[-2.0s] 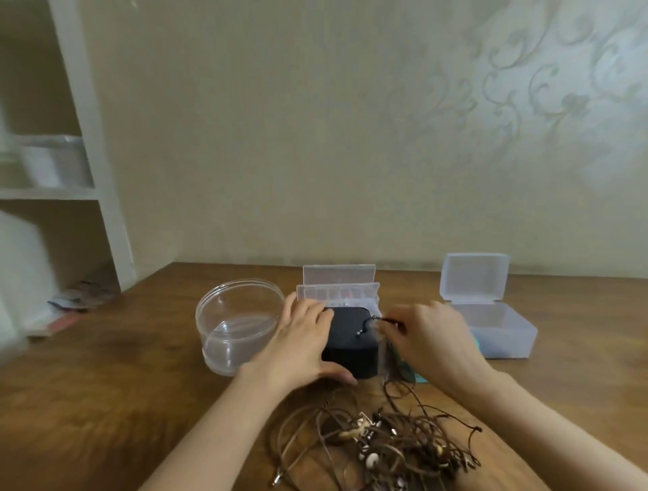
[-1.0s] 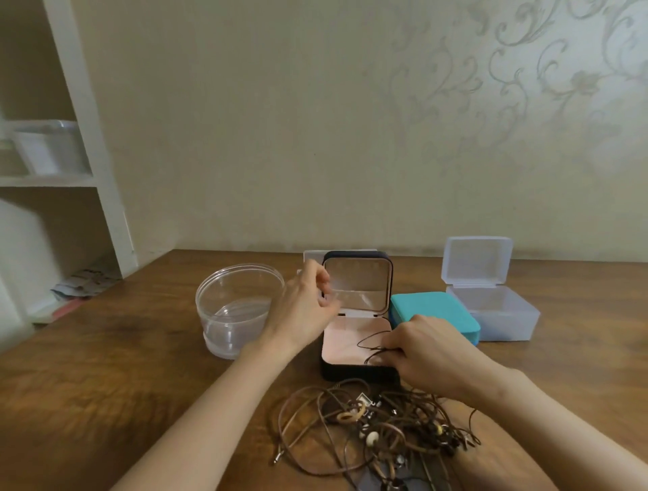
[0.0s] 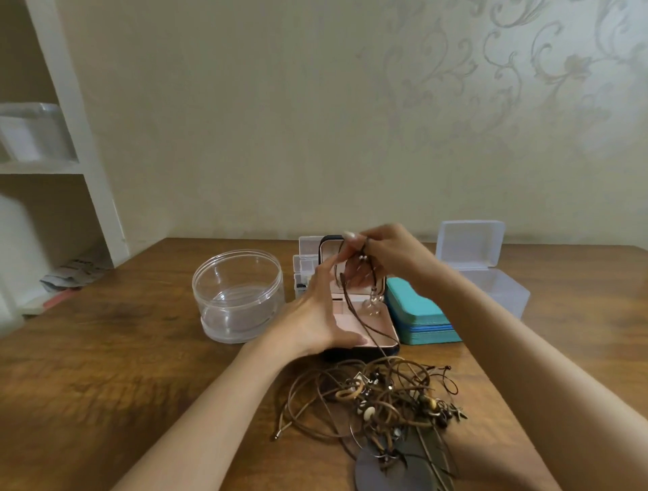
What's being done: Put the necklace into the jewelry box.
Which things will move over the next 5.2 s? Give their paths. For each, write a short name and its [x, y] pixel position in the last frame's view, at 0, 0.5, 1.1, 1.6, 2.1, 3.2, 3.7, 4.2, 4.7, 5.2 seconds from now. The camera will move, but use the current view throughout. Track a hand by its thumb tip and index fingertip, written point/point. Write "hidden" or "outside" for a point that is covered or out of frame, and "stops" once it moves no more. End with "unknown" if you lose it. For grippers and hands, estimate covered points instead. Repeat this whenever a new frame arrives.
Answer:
black cord necklace with flower pendant: [367, 273] [368, 242] [365, 257] [346, 255] [345, 283] [350, 281] [340, 290] [347, 320] stops
tangled bunch of brown cord necklaces: [373, 410] [373, 410] [388, 405] [379, 414] stops
left hand: [368, 344]/[345, 250] [362, 326]/[359, 300] [377, 370]/[411, 345] [344, 336]/[340, 320] [343, 303]/[344, 313] [356, 264]/[344, 245] [336, 246]/[325, 248] [336, 273]/[323, 256] [327, 272]/[319, 253] [340, 275]/[323, 257]
right hand: [345, 235]/[341, 261] [348, 213]/[349, 247] [348, 223]/[346, 250] [332, 232]/[330, 250] [330, 240]/[330, 261] [345, 227]/[349, 244] [336, 247]/[338, 241] [341, 268]/[346, 265] [350, 264]/[352, 267] [336, 263]/[337, 265]

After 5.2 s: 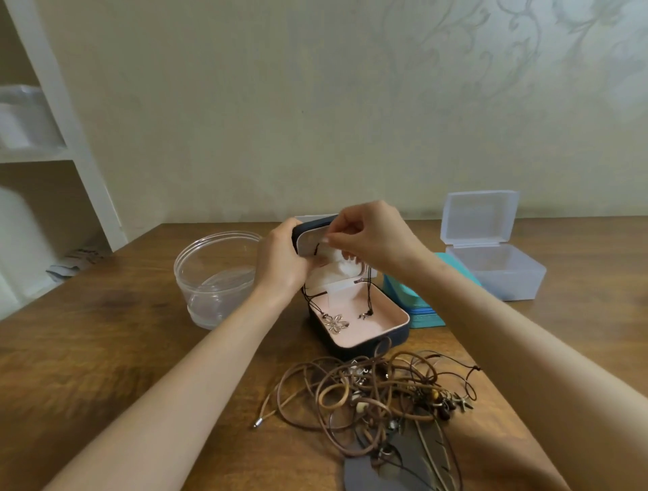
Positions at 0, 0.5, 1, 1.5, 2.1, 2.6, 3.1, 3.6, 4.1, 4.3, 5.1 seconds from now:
black jewelry box with pink lining: [349, 290] [351, 296] [350, 296] [350, 298] [350, 301] [353, 302] [354, 301] [356, 301] [351, 298] [348, 298] [345, 296]
black cord necklace with flower pendant: [337, 302] [341, 310] [344, 317] [345, 319] [350, 321] [348, 322] [350, 322] [349, 319] [343, 312] [342, 310] [339, 307]
left hand: [335, 255]/[316, 236] [302, 233]/[299, 204] [307, 231]/[313, 241] [303, 234]/[311, 237] [304, 247]/[307, 234] [311, 242]/[318, 237] [313, 243]/[319, 235] [311, 243]/[316, 236] [319, 232]/[306, 242] [322, 237]/[305, 243] [322, 240]/[304, 248]
right hand: [328, 241]/[330, 244] [313, 231]/[314, 233] [321, 230]/[320, 234] [322, 228]/[328, 237] [327, 254]/[321, 258] [326, 230]/[329, 243] [335, 247]/[332, 250] [328, 266]/[329, 270] [320, 267]/[323, 268] [314, 272]/[315, 276] [318, 292]/[318, 280]

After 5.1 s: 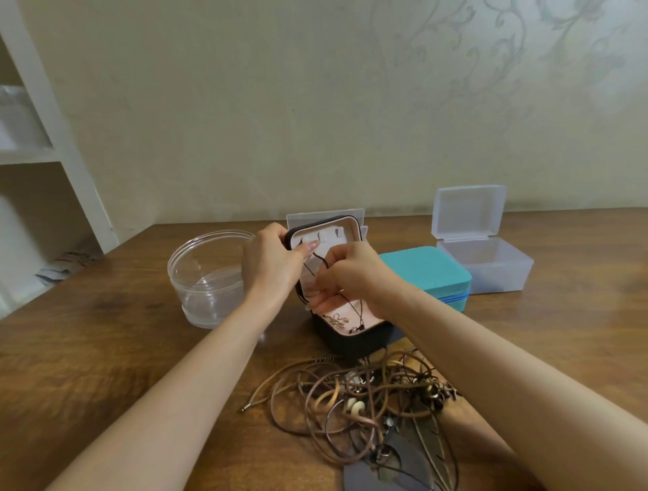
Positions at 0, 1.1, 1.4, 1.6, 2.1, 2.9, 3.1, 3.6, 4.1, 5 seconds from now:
black cord necklace with flower pendant: [334, 302] [333, 294] [334, 292] [332, 288] [326, 262] stops
beaded cord necklace with rectangular metal pendant: hidden hidden hidden hidden hidden [426, 320] [419, 313] [417, 302] [395, 303] [396, 301]
left hand: [316, 237]/[298, 246] [322, 235]/[300, 243] [316, 232]/[297, 237] [316, 232]/[301, 220] [331, 247]/[299, 225] [336, 222]/[307, 199] [443, 242]/[431, 232] [431, 311]/[437, 311] [408, 273]/[414, 293] [407, 272]/[411, 295]
right hand: [313, 288]/[312, 276] [324, 299]/[330, 315] [325, 300]/[326, 290] [323, 298]/[322, 293] [364, 290]/[345, 290] [436, 304]/[434, 301] [424, 270]/[421, 269] [445, 242]/[439, 236] [390, 424]/[368, 393] [386, 417]/[381, 406]

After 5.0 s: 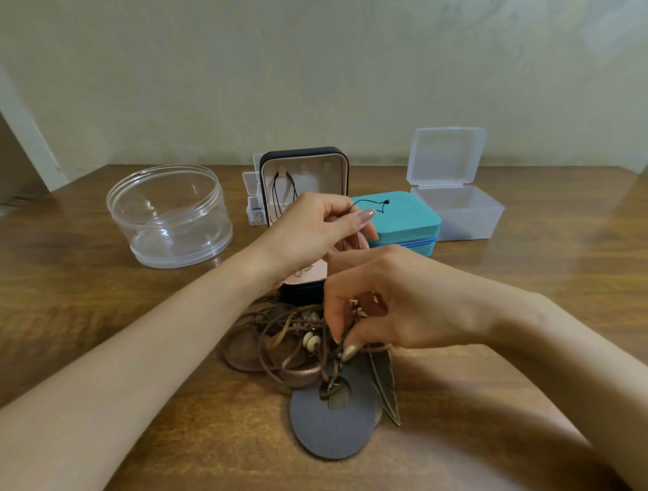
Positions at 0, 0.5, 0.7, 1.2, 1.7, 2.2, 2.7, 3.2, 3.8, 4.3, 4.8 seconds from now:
beaded cord necklace with rectangular metal pendant: [359, 241] [360, 241] [359, 241] [359, 244] [360, 248] [355, 274] [389, 237] [418, 229] [431, 191] [418, 229] [409, 231]
tangled bunch of brown cord necklaces: [312, 350] [312, 350] [312, 350] [312, 350] [314, 353] [321, 354] [336, 335] [346, 324] [356, 310] [350, 318] [349, 318]
left hand: [372, 210]/[375, 235] [371, 211]/[376, 235] [372, 210]/[375, 235] [372, 211]/[377, 237] [372, 214]/[377, 238] [373, 213]/[376, 237] [395, 211]/[401, 241] [385, 206]/[388, 235] [382, 204]/[389, 227] [392, 224]/[392, 234] [388, 239]/[383, 241]
right hand: [338, 350]/[333, 339] [339, 349]/[329, 343] [340, 348]/[330, 344] [342, 353]/[329, 348] [337, 365]/[319, 356] [348, 339]/[352, 328] [413, 180]/[437, 185] [460, 144]/[469, 157] [514, 112]/[520, 112] [454, 157]/[455, 166] [444, 153]/[442, 160]

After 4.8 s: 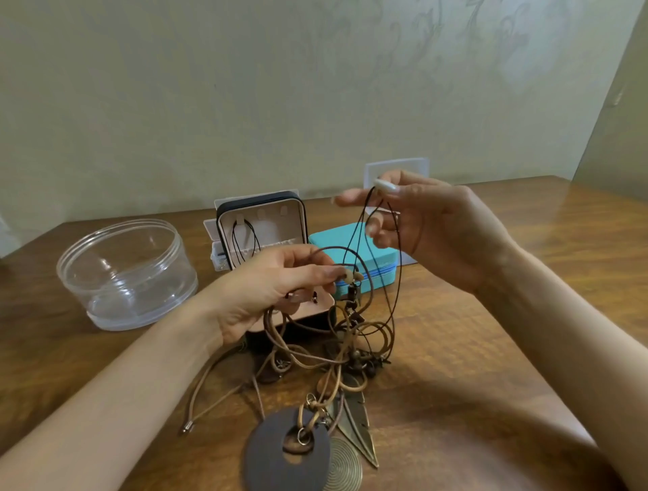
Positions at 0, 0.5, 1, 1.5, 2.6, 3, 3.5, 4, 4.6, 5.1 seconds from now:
beaded cord necklace with rectangular metal pendant: [360, 268] [361, 280] [371, 261] [368, 279] [362, 276] [350, 260] [304, 178] [372, 210] [337, 331] [298, 262]
tangled bunch of brown cord necklaces: [312, 362] [312, 361] [312, 362] [311, 365] [312, 368] [300, 428] stops
left hand: [343, 277]/[341, 278] [321, 231]/[343, 250] [335, 263]/[299, 303] [341, 263]/[337, 283] [346, 262]/[334, 284] [319, 238]/[358, 257] [236, 155]/[250, 187] [333, 244]/[330, 278] [372, 285]/[353, 314] [311, 224]/[306, 253]
right hand: [381, 194]/[381, 201] [362, 221]/[365, 225] [398, 186]/[400, 184] [380, 194]/[380, 200] [380, 190]/[380, 206] [395, 181]/[386, 189] [381, 195]/[386, 211] [468, 106]/[447, 96] [347, 288]/[355, 307] [332, 250]/[335, 275]

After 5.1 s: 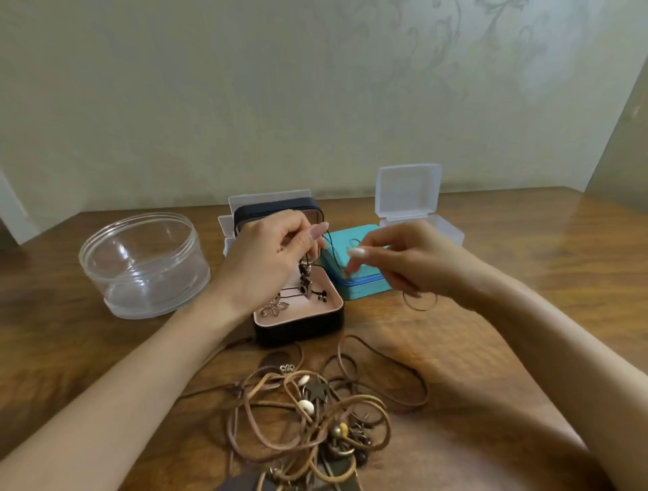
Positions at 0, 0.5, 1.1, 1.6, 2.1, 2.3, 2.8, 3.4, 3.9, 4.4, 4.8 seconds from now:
beaded cord necklace with rectangular metal pendant: [312, 261] [283, 268] [324, 273] [333, 273] [336, 271] [335, 270] [342, 271] [352, 277] [359, 275] [369, 275] [345, 298]
left hand: [326, 224]/[319, 252] [284, 224]/[290, 242] [335, 237]/[342, 250] [339, 255]/[351, 262] [343, 259]/[349, 267] [344, 267]/[343, 267] [344, 248]/[347, 272] [351, 275]/[364, 262] [361, 269]/[379, 282] [363, 289]/[384, 286] [356, 271]/[371, 292]
right hand: [345, 250]/[346, 275] [326, 292]/[321, 299] [328, 271]/[330, 251] [366, 214]/[361, 217] [397, 183]/[406, 214] [415, 167]/[412, 199] [415, 166]/[407, 193] [415, 167]/[396, 188] [417, 169]/[406, 188] [429, 158]/[422, 176] [356, 273]/[362, 275]

